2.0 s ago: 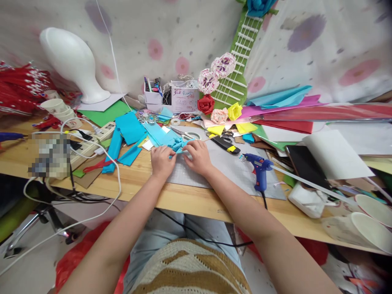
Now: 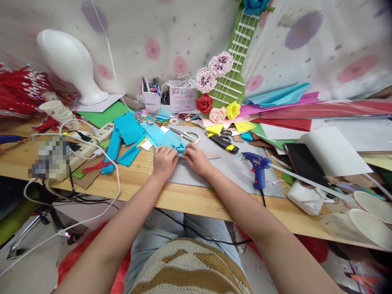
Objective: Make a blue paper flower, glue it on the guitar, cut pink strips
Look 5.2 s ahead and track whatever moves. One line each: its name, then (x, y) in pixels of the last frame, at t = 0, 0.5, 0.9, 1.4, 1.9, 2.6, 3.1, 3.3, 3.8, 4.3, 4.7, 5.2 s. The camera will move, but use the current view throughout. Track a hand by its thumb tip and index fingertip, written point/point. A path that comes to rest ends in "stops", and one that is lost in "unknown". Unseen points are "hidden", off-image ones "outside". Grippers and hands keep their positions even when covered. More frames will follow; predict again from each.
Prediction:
thin wooden stick: (206, 157) (206, 154) (207, 154) (208, 158) (209, 152) (210, 157) (210, 157) (210, 158) (209, 159) (191, 150) (190, 141) (191, 141)
left hand: (179, 155)/(177, 158) (181, 156)/(178, 159) (180, 155)/(178, 158) (179, 154)/(177, 156) (178, 153)/(177, 156) (181, 154)/(179, 154) (180, 153)/(179, 153) (181, 155)/(180, 156) (177, 153)/(177, 155) (168, 151)/(170, 151) (160, 150)/(155, 145) (178, 144)/(167, 134)
right hand: (183, 156)/(182, 157) (184, 157)/(184, 157) (184, 156)/(184, 157) (183, 155)/(183, 155) (183, 154)/(184, 154) (183, 154)/(184, 155) (183, 154)/(184, 155) (182, 155)/(184, 157) (181, 156)/(183, 158) (190, 151)/(192, 153) (192, 146)/(191, 145) (191, 143)/(190, 142)

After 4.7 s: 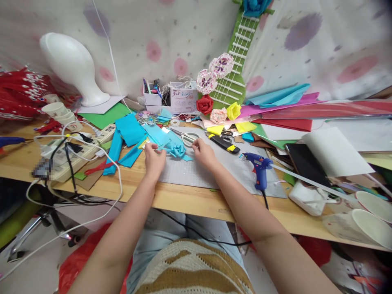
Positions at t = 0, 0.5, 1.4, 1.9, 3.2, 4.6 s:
blue paper flower: (176, 149) (180, 146) (181, 144) (173, 139) (185, 140) (183, 145)
thin wooden stick: (191, 142) (193, 142) (199, 158) (187, 156) (213, 161) (214, 156)
left hand: (162, 151)/(157, 146) (179, 145)/(169, 135) (187, 159)/(186, 157) (174, 150)/(170, 148) (180, 156)/(183, 145) (180, 152)/(178, 142)
right hand: (193, 146)/(192, 146) (192, 143)/(192, 143) (202, 159)/(204, 160) (189, 157)/(191, 158) (188, 152)/(188, 153) (188, 151)/(186, 153)

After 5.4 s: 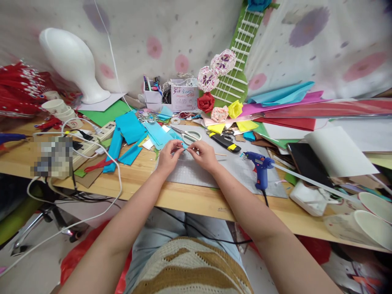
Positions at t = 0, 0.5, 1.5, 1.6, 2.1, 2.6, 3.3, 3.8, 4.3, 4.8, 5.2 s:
blue paper flower: (184, 145) (184, 147) (182, 147) (182, 148) (186, 138) (180, 142) (182, 141) (183, 142) (179, 142) (176, 145) (176, 147)
thin wooden stick: (216, 155) (216, 154) (195, 138) (194, 138) (195, 137) (189, 147) (189, 144) (189, 137) (188, 126) (182, 130) hidden
left hand: (183, 149)/(182, 143) (188, 154)/(182, 142) (174, 137)/(163, 128) (178, 140)/(165, 129) (181, 142)/(181, 126) (178, 154)/(174, 147) (181, 145)/(180, 141) (186, 140)/(184, 142) (183, 132)/(180, 131) (178, 131)/(175, 133) (178, 136)/(176, 134)
right hand: (187, 149)/(189, 152) (188, 149)/(189, 152) (193, 140)/(196, 144) (193, 140)/(196, 143) (195, 140)/(198, 144) (188, 149)/(190, 152) (188, 144)/(190, 147) (189, 139)/(195, 142) (184, 132)/(192, 133) (181, 132)/(182, 132) (180, 133)/(182, 136)

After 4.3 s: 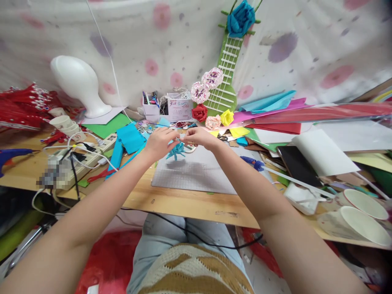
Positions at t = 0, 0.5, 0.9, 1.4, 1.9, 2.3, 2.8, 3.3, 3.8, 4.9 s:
blue paper flower: (176, 150) (173, 153) (174, 155) (172, 156) (171, 156) (171, 155) (170, 155) (169, 153) (170, 160) (172, 162)
thin wooden stick: (183, 136) (178, 139) hidden hidden hidden hidden (172, 141) (173, 144) (174, 149) (171, 152)
left hand: (179, 141)/(177, 140) (175, 141)/(172, 142) (175, 145)/(174, 143) (173, 144)/(170, 146) (174, 143)/(170, 146) (170, 147)/(167, 148) (170, 148)/(166, 150) (169, 144)/(163, 147) (170, 149)/(165, 152) (172, 155)/(165, 151)
right hand: (180, 140)/(187, 142) (178, 141)/(178, 141) (176, 142)/(178, 144) (175, 144)/(177, 147) (175, 143)/(177, 146) (173, 146)/(175, 149) (176, 148)/(173, 149) (172, 146)/(173, 145) (176, 150)/(176, 151) (174, 152)/(174, 153)

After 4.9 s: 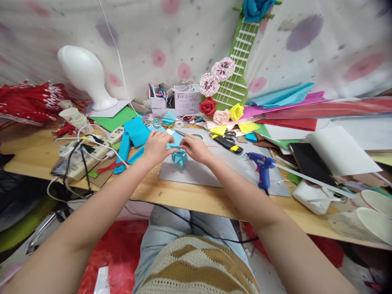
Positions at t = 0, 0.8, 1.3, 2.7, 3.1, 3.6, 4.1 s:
blue paper flower: (179, 156) (182, 153) (183, 149) (184, 142) (185, 140) (183, 139) (181, 140)
thin wooden stick: (178, 146) (184, 136) (185, 137) hidden (218, 152) stops
left hand: (179, 148)/(172, 145) (180, 146)/(176, 149) (181, 146)/(179, 146) (183, 144)/(180, 145) (178, 142)/(183, 145) (180, 142)/(179, 139) (178, 143)/(175, 140)
right hand: (181, 146)/(181, 147) (186, 146)/(186, 147) (185, 144)/(187, 147) (186, 143)/(189, 145) (188, 145)/(189, 147) (188, 148)/(189, 149) (190, 148)/(191, 149)

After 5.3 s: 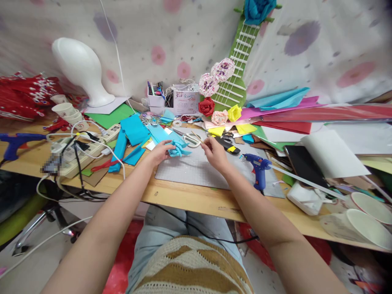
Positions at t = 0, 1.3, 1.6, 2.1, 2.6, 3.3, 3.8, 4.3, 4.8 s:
blue paper flower: (178, 148) (187, 152) (185, 145) (186, 149) (186, 150) (186, 150) (187, 150) (186, 150) (181, 147)
thin wooden stick: (198, 140) (200, 153) (198, 151) (196, 153) (195, 153) (195, 153) (195, 153) (198, 151) (211, 164)
left hand: (175, 147)/(174, 142) (184, 159)/(184, 149) (177, 157)/(179, 147) (178, 157)/(181, 146) (179, 156)/(186, 151) (179, 156)/(186, 153) (181, 158)/(186, 153) (181, 155)/(183, 153) (178, 154)/(176, 144)
right hand: (202, 144)/(202, 147) (203, 149)/(204, 157) (201, 151)/(202, 158) (194, 152)/(198, 156) (195, 152)/(198, 156) (194, 153)/(198, 156) (194, 153)/(198, 156) (200, 149)/(203, 154) (186, 151)/(187, 153)

